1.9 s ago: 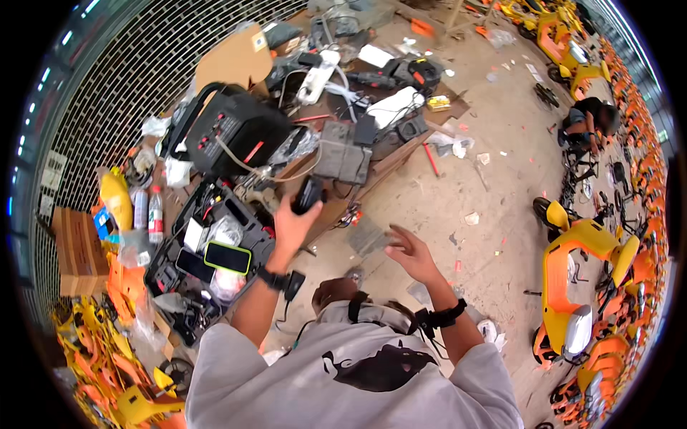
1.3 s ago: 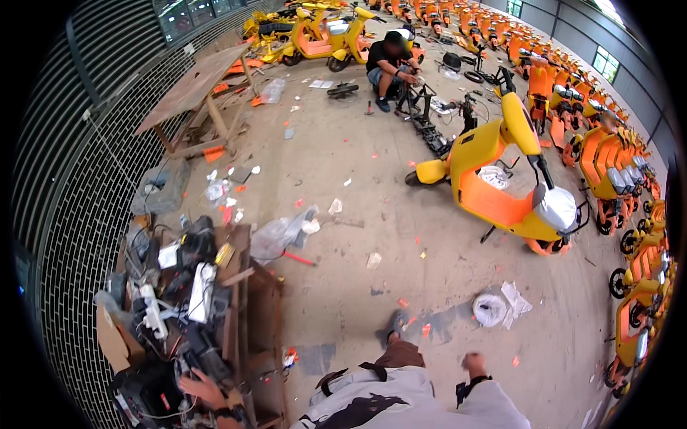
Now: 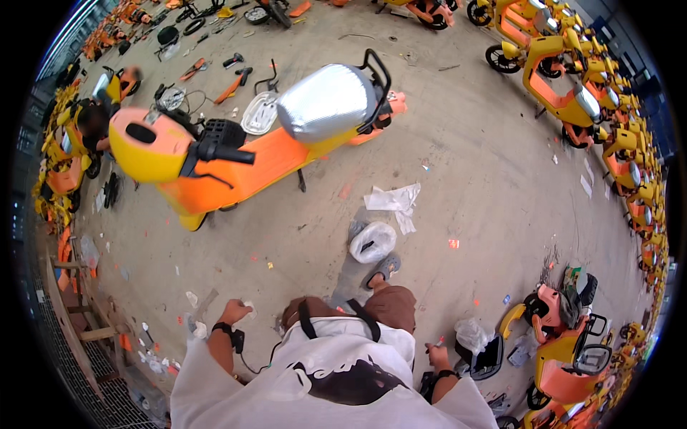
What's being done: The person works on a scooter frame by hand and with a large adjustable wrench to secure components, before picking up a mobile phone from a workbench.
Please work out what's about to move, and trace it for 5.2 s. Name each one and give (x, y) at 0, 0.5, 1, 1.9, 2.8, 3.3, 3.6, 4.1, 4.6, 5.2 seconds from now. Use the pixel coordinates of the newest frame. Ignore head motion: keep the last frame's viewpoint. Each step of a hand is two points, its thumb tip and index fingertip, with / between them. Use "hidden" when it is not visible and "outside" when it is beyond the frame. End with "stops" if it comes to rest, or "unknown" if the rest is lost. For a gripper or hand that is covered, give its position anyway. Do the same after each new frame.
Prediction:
gray metal rod tool: hidden hidden hidden (464, 66) outside outside outside hidden hidden (201, 2)
left hand: (252, 309)/(245, 310) (340, 193)/(332, 197) (367, 151)/(365, 157) (448, 108)/(452, 111) (314, 39)/(316, 44) (253, 27)/(256, 30) (218, 28)/(220, 29) (174, 34)/(174, 38) (157, 36)/(156, 40) (146, 26)/(144, 29)
right hand: (430, 340)/(431, 349) (516, 231)/(516, 240) (508, 114)/(511, 122) (462, 79)/(463, 80) outside outside outside outside outside (200, 0)/outside

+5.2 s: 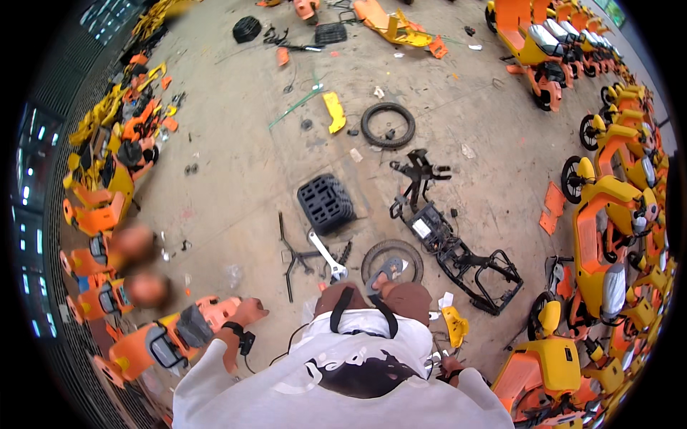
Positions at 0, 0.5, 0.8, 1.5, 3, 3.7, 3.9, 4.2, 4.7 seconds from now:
gray metal rod tool: (439, 350) (440, 300) (443, 226) (490, 204) (435, 206) (434, 200) stops
left hand: (267, 314)/(261, 313) (321, 165)/(313, 164) (360, 116)/(357, 119) (428, 124)/(432, 130) (331, 157)/(338, 157) (335, 154)/(342, 155) stops
right hand: (440, 367)/(441, 370) (440, 305)/(434, 309) (437, 233)/(424, 230) (476, 215)/(466, 214) (425, 215)/(417, 212) (423, 211)/(414, 209) stops

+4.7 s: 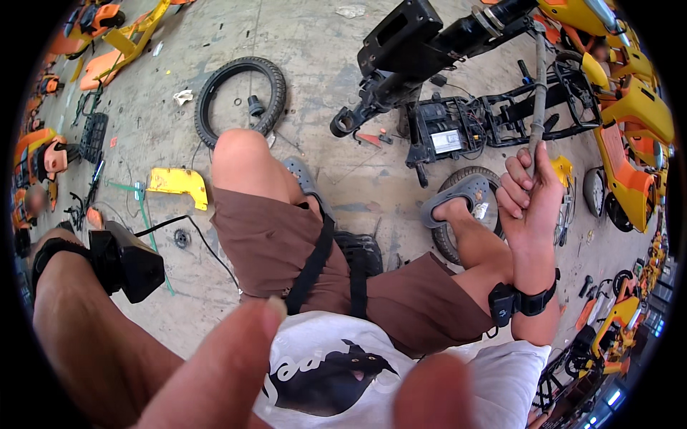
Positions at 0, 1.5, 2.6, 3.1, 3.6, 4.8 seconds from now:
gray metal rod tool: (539, 99) (532, 109) (519, 111) (530, 115) (531, 122) (540, 125)
left hand: (291, 414)/(315, 397) (297, 406)/(327, 386) (286, 402)/(317, 381) (295, 125)/(298, 107) (326, 135)/(328, 113) (301, 113)/(308, 99)
right hand: (543, 143)/(528, 161) (538, 146)/(524, 165) (528, 146)/(518, 164) (532, 151)/(519, 169) (531, 158)/(518, 175) (521, 147)/(501, 170)

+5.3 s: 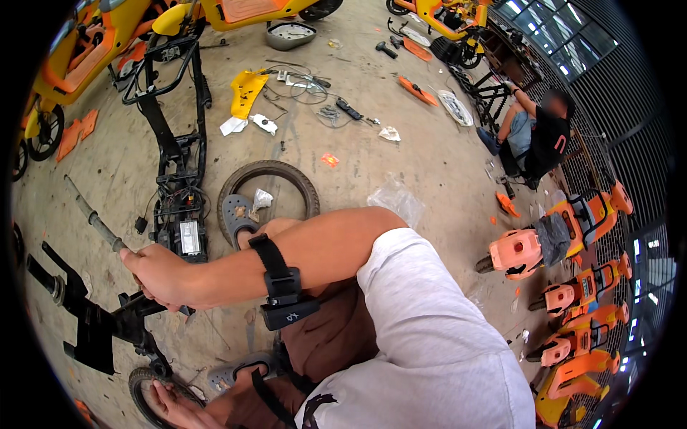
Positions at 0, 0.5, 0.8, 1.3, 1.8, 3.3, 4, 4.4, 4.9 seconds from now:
gray metal rod tool: (100, 224) (93, 236) (92, 239) (92, 240) (86, 247) (76, 222) (165, 357) (152, 362) (148, 385)
left hand: (158, 390)/(152, 384) (157, 390)/(156, 385) (157, 386)/(156, 384) (154, 385)/(159, 382) (158, 396)/(157, 390) (162, 389)/(158, 386) (165, 416)/(158, 412) (166, 417)/(159, 412) (164, 407)/(159, 403)
right hand: (124, 250)/(146, 283) (120, 262)/(144, 295) (122, 261)/(144, 295) (122, 263)/(144, 295) (117, 269)/(141, 301) (132, 267)/(158, 291) (183, 338)/(195, 319) (160, 344)/(163, 322) (160, 376)/(155, 357)

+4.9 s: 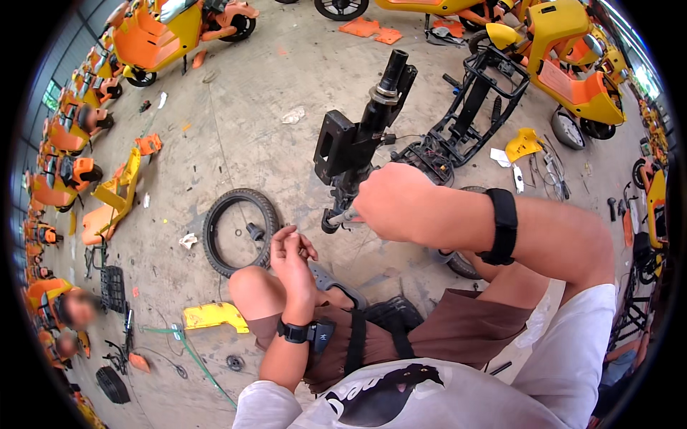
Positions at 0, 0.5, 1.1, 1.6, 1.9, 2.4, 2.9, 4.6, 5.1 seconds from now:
gray metal rod tool: (346, 216) (362, 211) (359, 202) hidden hidden hidden hidden (384, 199) (388, 190)
left hand: (295, 234)/(294, 227) (289, 229)/(287, 223) (335, 153)/(305, 127) (325, 150)/(298, 129) (317, 147)/(291, 129) (302, 142)/(282, 134) (298, 142)/(280, 136) (347, 148)/(319, 123) (347, 149)/(321, 124)
right hand: (372, 225)/(388, 214) (391, 210)/(407, 202) (402, 199)/(399, 190) (395, 202)/(393, 193) (391, 200)/(386, 190) (376, 190)/(370, 182) (374, 189)/(371, 182) (406, 172)/(432, 167) (409, 154)/(424, 150)

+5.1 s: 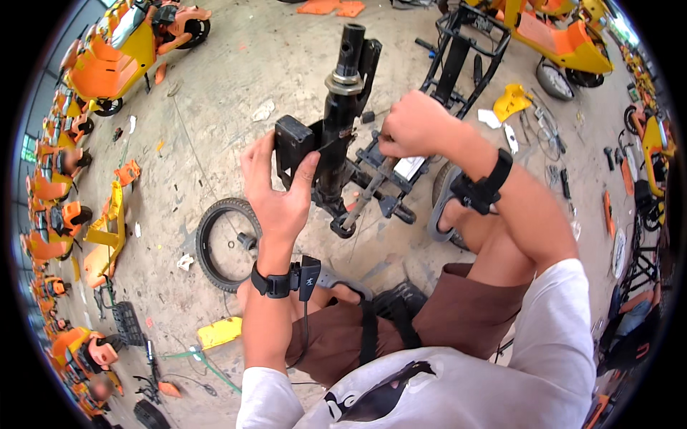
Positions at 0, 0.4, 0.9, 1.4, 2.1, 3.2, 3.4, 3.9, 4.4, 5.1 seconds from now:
gray metal rod tool: (372, 188) (377, 188) (359, 205) (356, 221) hidden (641, 194) (634, 248) (530, 217) (519, 219) hidden
left hand: (314, 157)/(278, 134) (314, 158)/(280, 137) (313, 158)/(280, 135) (314, 154)/(279, 131) (301, 152)/(266, 132) (276, 142)/(250, 128) (281, 144)/(253, 127) (272, 145)/(244, 129) (269, 141)/(238, 131) (305, 158)/(267, 141)
right hand: (389, 143)/(406, 135) (397, 145)/(413, 142) (371, 219)/(383, 211) (371, 215)/(383, 204) (345, 215)/(346, 211) (643, 153)/(638, 142) (634, 208)/(633, 204) (530, 222)/(522, 224) (597, 250)/(608, 257) (482, 285)/(489, 287)

